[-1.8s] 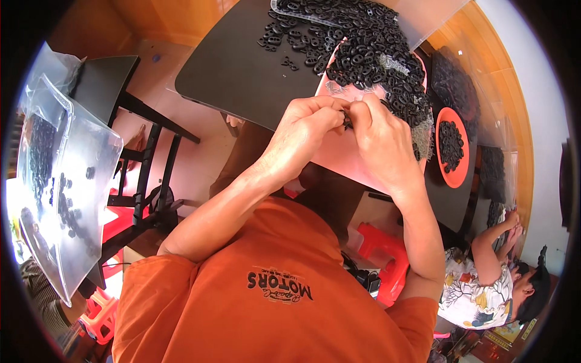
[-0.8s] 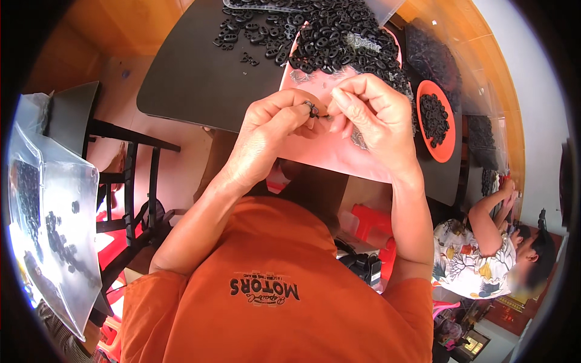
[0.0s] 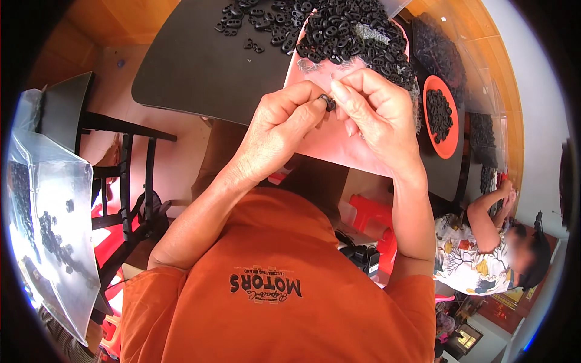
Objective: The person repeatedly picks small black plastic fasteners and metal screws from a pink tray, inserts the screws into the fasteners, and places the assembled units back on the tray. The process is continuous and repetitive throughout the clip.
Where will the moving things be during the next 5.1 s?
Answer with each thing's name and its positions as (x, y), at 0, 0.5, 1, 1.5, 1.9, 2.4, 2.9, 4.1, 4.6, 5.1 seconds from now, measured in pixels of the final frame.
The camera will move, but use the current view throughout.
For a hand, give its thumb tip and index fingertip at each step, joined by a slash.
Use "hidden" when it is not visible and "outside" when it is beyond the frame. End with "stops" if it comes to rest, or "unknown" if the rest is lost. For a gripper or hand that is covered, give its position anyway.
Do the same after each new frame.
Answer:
black plastic cord-lock insert: (327, 103) (329, 103) (330, 111) (335, 121) (335, 130) (331, 132) (327, 134) (327, 137) (327, 128) (329, 132)
black oval cord-lock shell: hidden hidden hidden hidden hidden hidden (360, 78) (341, 80) (330, 112) (332, 116)
left hand: (323, 105)/(329, 114) (327, 104)/(331, 115) (327, 113)/(328, 124) (329, 122)/(323, 137) (329, 126)/(332, 134) (326, 133)/(332, 135) (320, 133)/(318, 142) (317, 138)/(316, 143) (320, 127)/(320, 138) (323, 133)/(329, 131)
right hand: (337, 88)/(329, 92) (337, 87)/(337, 99) (333, 101)/(339, 110) (344, 117)/(346, 115) (339, 120)/(348, 120) (338, 131)/(347, 137) (368, 81)/(371, 79) (342, 79)/(343, 74) (331, 112)/(329, 109) (334, 115)/(332, 110)

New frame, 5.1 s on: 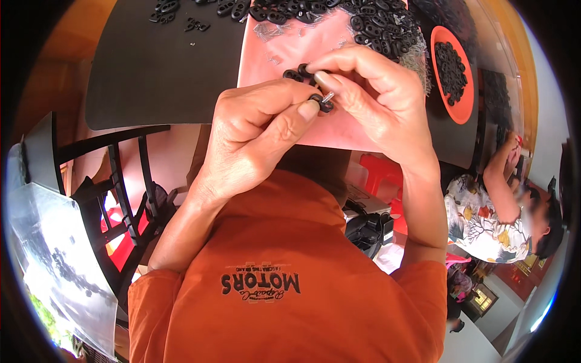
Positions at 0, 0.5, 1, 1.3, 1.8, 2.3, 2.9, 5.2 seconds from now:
black oval cord-lock shell: (321, 83) (338, 80) (337, 93) (329, 96) (325, 95) (326, 104) (327, 122) (391, 98)
left hand: (311, 106)/(320, 102) (304, 96)/(304, 115) (307, 103)/(299, 122) (310, 110)/(306, 121) (313, 107)/(317, 113) (304, 97)/(312, 118) (310, 112)/(309, 128) (331, 111)/(313, 135)
right hand: (323, 80)/(320, 74) (345, 71)/(341, 86) (339, 87)/(344, 97) (331, 90)/(340, 99) (323, 92)/(335, 91) (318, 120)/(332, 90) (310, 135)/(338, 112) (404, 99)/(398, 99)

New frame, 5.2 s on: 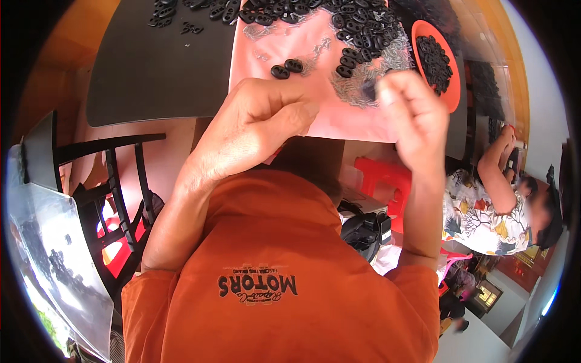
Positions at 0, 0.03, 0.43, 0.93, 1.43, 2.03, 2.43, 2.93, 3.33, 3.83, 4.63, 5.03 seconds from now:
black oval cord-lock shell: (369, 90) (387, 80) hidden hidden hidden hidden hidden hidden hidden hidden hidden hidden
black oval cord-lock shell: (293, 65) (293, 65) (293, 65) (293, 65) (293, 65) (293, 65) (309, 37) (309, 48) stops
black oval cord-lock shell: hidden hidden hidden hidden hidden (296, 16) (296, 16) (296, 16) (293, 23) (295, 21) (333, 39) hidden
left hand: (309, 105)/(293, 128) (307, 105)/(291, 128) (307, 108)/(298, 128) (312, 104)/(296, 128) (305, 124)/(292, 132) (305, 115)/(285, 122) (306, 114)/(286, 123) (305, 115)/(287, 124) (303, 116)/(285, 124) (306, 114)/(287, 123) (313, 98)/(302, 116) (313, 103)/(298, 122)
right hand: (381, 90)/(376, 91) (398, 82)/(392, 84) (458, 66)/(451, 66) outside/(412, 320) (309, 65)/(307, 45) (333, 48)/(329, 35) (327, 38)/(321, 29) (317, 22)/(309, 13) (318, 25)/(318, 22) (307, 23)/(323, 22) (339, 47)/(346, 41) (332, 51)/(335, 47)

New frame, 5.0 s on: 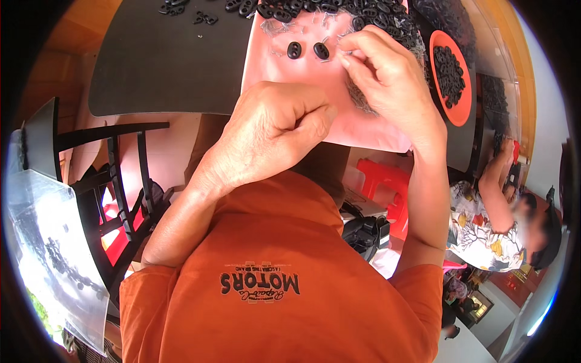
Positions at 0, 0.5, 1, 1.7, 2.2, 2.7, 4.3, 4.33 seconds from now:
black plastic cord-lock insert: hidden hidden hidden (310, 17) (312, 42) (313, 80) (328, 106) (329, 106)
left hand: (323, 111)/(306, 129) (322, 115)/(304, 132) (321, 117)/(301, 126) (321, 121)/(302, 129) (321, 115)/(307, 123) (306, 82)/(312, 88) (313, 105)/(311, 110) (314, 103)/(311, 110)
right hand: (346, 57)/(350, 52) (341, 51)/(340, 44) (326, 29)/(321, 20) (321, 20)/(325, 17) (320, 27)/(321, 22) (331, 76)/(334, 72) (333, 33)/(329, 26) (335, 34)/(329, 26)

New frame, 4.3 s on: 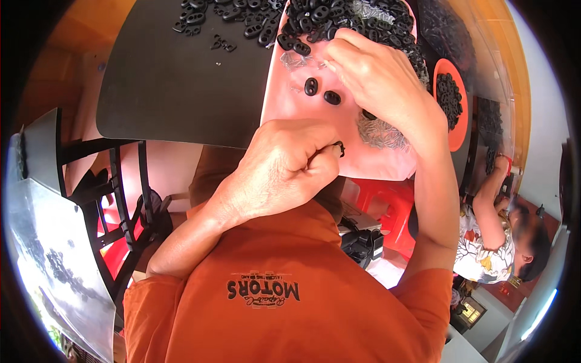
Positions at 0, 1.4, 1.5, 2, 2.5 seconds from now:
left hand: (325, 146)/(322, 152) (328, 150)/(318, 160) stops
right hand: (348, 68)/(343, 59) (341, 69)/(340, 60) (348, 70)/(347, 62) (348, 67)/(344, 57) (341, 80)/(338, 70)

